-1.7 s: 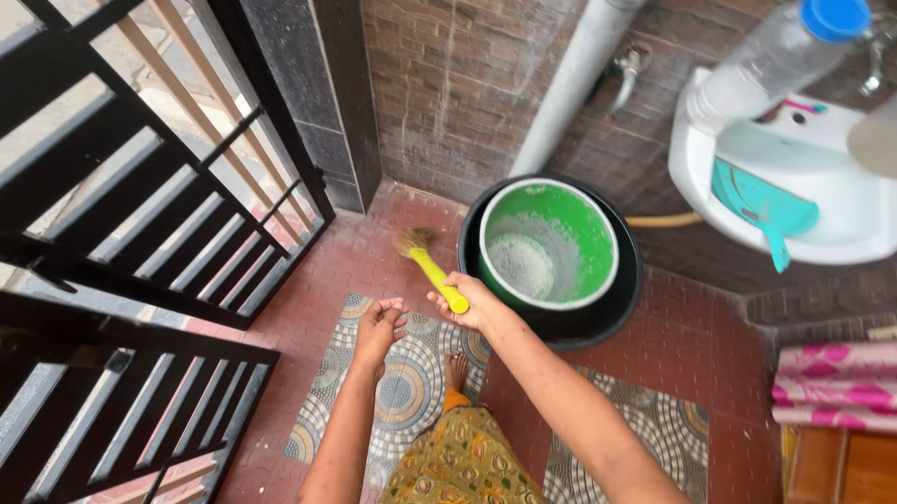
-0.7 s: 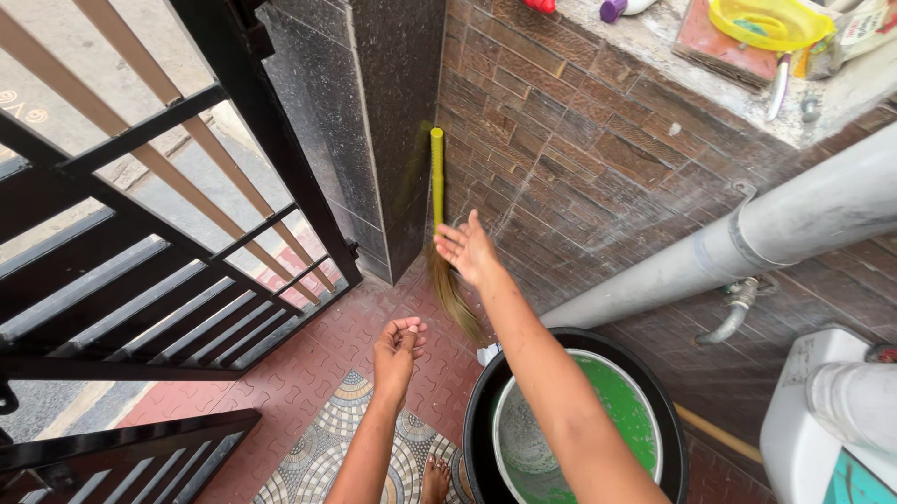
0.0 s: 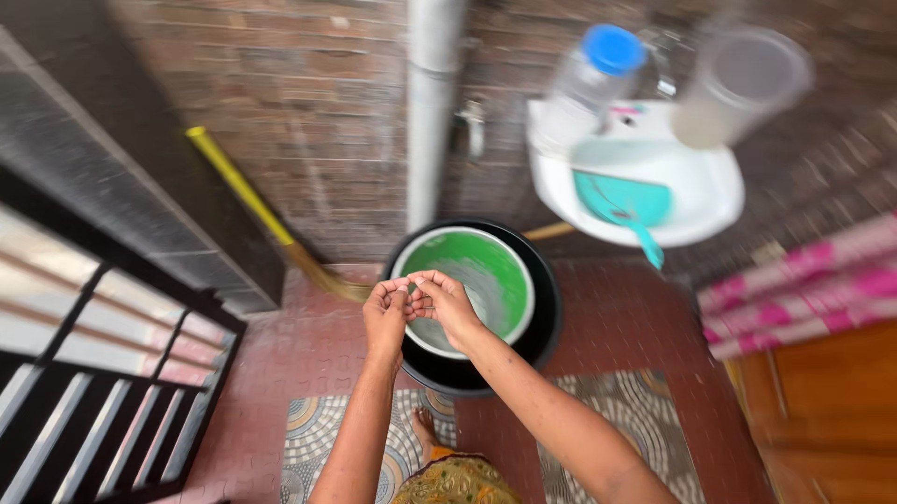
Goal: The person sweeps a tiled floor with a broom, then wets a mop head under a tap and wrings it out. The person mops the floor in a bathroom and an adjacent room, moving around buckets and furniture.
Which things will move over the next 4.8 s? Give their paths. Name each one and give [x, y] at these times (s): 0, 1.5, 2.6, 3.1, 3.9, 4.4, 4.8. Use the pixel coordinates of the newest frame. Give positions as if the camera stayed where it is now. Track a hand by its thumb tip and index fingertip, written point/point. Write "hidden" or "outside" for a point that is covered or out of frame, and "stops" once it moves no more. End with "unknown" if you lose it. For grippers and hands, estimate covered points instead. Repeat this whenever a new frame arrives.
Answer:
left hand: [404, 287]/[408, 284] outside outside outside outside outside outside
right hand: [420, 279]/[412, 282] outside outside outside unknown

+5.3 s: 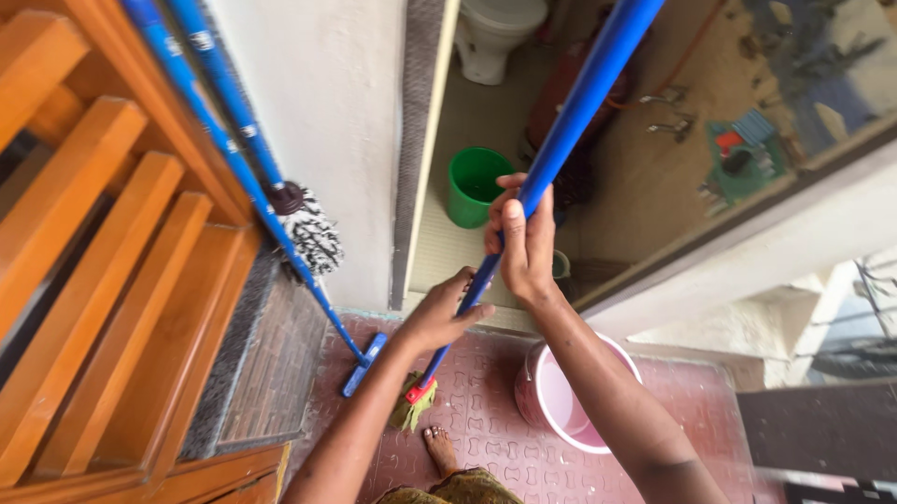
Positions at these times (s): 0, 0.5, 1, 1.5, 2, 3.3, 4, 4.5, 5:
blue-handled mop with green cloth head: [500, 249] [591, 161] [649, 33] [595, 29] [576, 36] [622, 75] [632, 75] stops
left hand: [490, 302]/[482, 281] [598, 159]/[592, 158] [684, 46]/[659, 37] [646, 2]/[626, 5] [605, 20]/[593, 37] [625, 88]/[614, 103] [636, 82]/[635, 85] [639, 89]/[638, 90] [636, 91]/[633, 94]
right hand: [510, 203]/[504, 185] [512, 276]/[527, 231] [558, 113]/[566, 95] [533, 111]/[541, 98] [517, 101]/[524, 96] [634, 157]/[641, 149] [672, 137]/[674, 121] [672, 139]/[670, 132] [625, 153]/[630, 140]

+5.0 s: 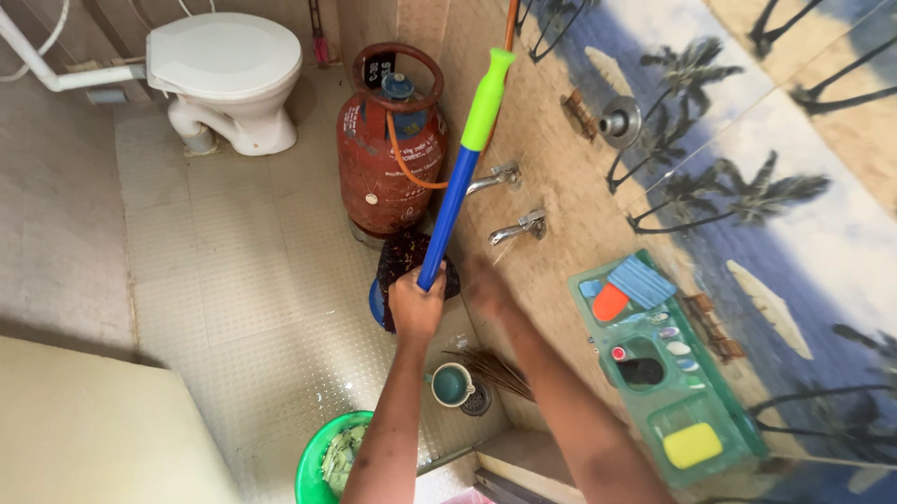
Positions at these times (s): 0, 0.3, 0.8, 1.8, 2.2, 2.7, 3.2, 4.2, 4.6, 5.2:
blue-handled mop with green cloth head: [425, 283] [434, 327] [333, 501] [369, 502] [363, 502] outside outside outside outside outside
left hand: [441, 269]/[440, 268] [460, 328]/[458, 328] outside/[316, 478] outside outside outside outside outside outside outside
right hand: [470, 286]/[468, 261] [391, 418]/[394, 395] outside outside outside outside outside outside outside outside

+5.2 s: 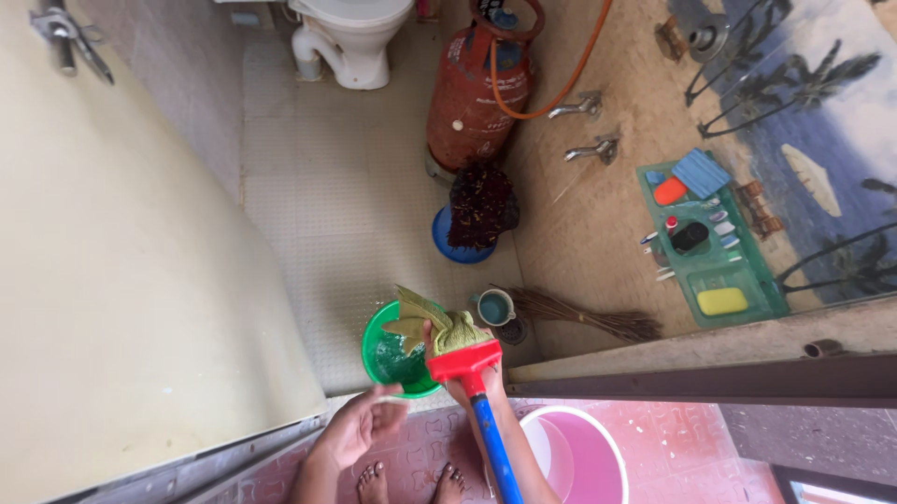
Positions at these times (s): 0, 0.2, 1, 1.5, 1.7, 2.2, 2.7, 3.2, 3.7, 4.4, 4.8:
blue-handled mop with green cloth head: [484, 413] [487, 417] [427, 426] [446, 414] [471, 400] [481, 421] [425, 411] [421, 416] [444, 366] [515, 394] [608, 407]
left hand: [379, 383]/[404, 389] [379, 334]/[435, 328] [446, 282]/[444, 268] [454, 246]/[412, 228] [406, 230]/[417, 243] [419, 205]/[430, 211] [465, 264]/[456, 241] [450, 268]/[451, 256] [435, 269]/[403, 244] [500, 311]/[499, 306] [483, 297]/[492, 313]
right hand: [481, 330]/[448, 327] [498, 369]/[457, 368] [414, 347]/[432, 335] [440, 324]/[425, 320] [471, 302]/[430, 291] [482, 325]/[438, 315] [420, 324]/[438, 310] [411, 325]/[423, 314] [448, 278]/[426, 283] [478, 352]/[469, 350] [526, 370]/[538, 346]

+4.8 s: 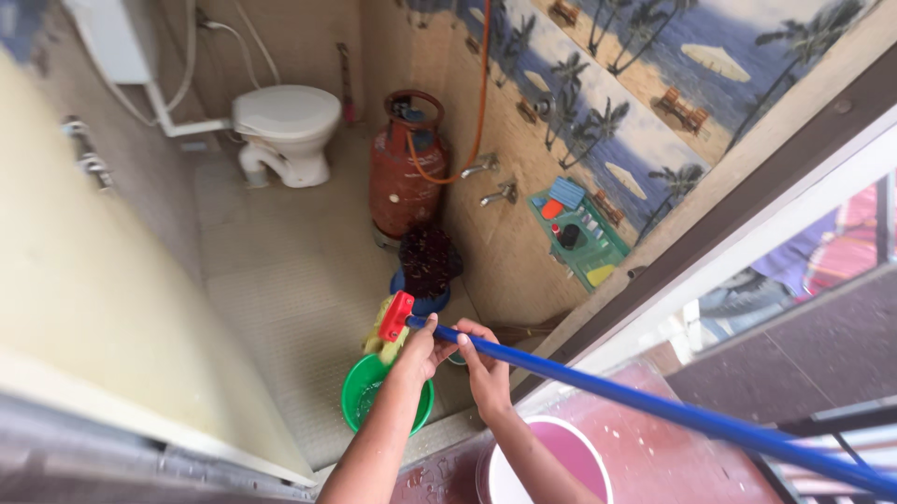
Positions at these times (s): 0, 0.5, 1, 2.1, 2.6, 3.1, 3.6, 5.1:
blue-handled mop with green cloth head: [540, 367] [476, 336] outside hidden hidden outside outside hidden
left hand: [434, 315]/[444, 327] [397, 418]/[425, 444] outside unknown
right hand: [465, 340]/[471, 324] [429, 428]/[430, 422] outside unknown

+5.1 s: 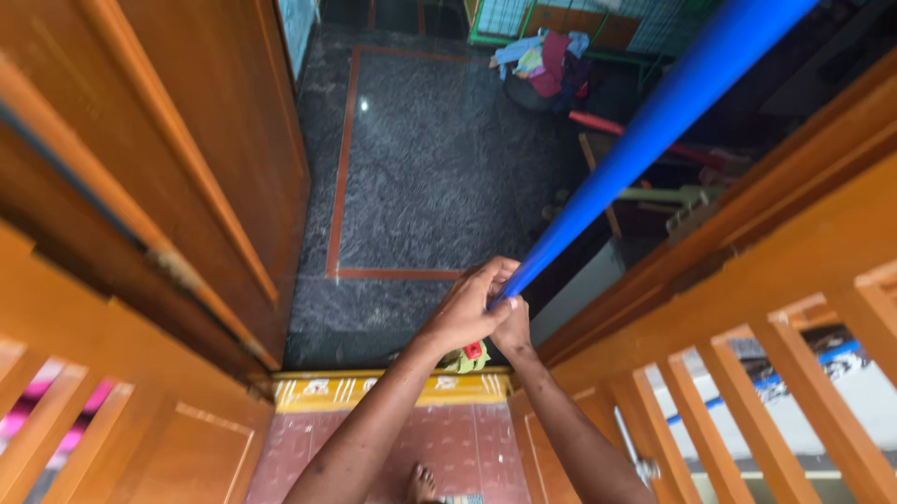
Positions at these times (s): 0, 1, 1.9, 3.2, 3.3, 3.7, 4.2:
blue-handled mop with green cloth head: [526, 273] [487, 194] [524, 137] [467, 142] [462, 140] [521, 166] [520, 231]
left hand: [515, 301]/[517, 269] [523, 140]/[507, 160] [569, 45]/[561, 64] [454, 79]/[454, 90] [456, 84]/[454, 91] [521, 133]/[515, 134] [479, 223]/[478, 221]
right hand: [480, 299]/[482, 288] [463, 224]/[465, 228] [498, 183]/[518, 183] [477, 177]/[484, 200] [477, 174]/[481, 196] [510, 183]/[503, 201] [454, 220]/[450, 232]

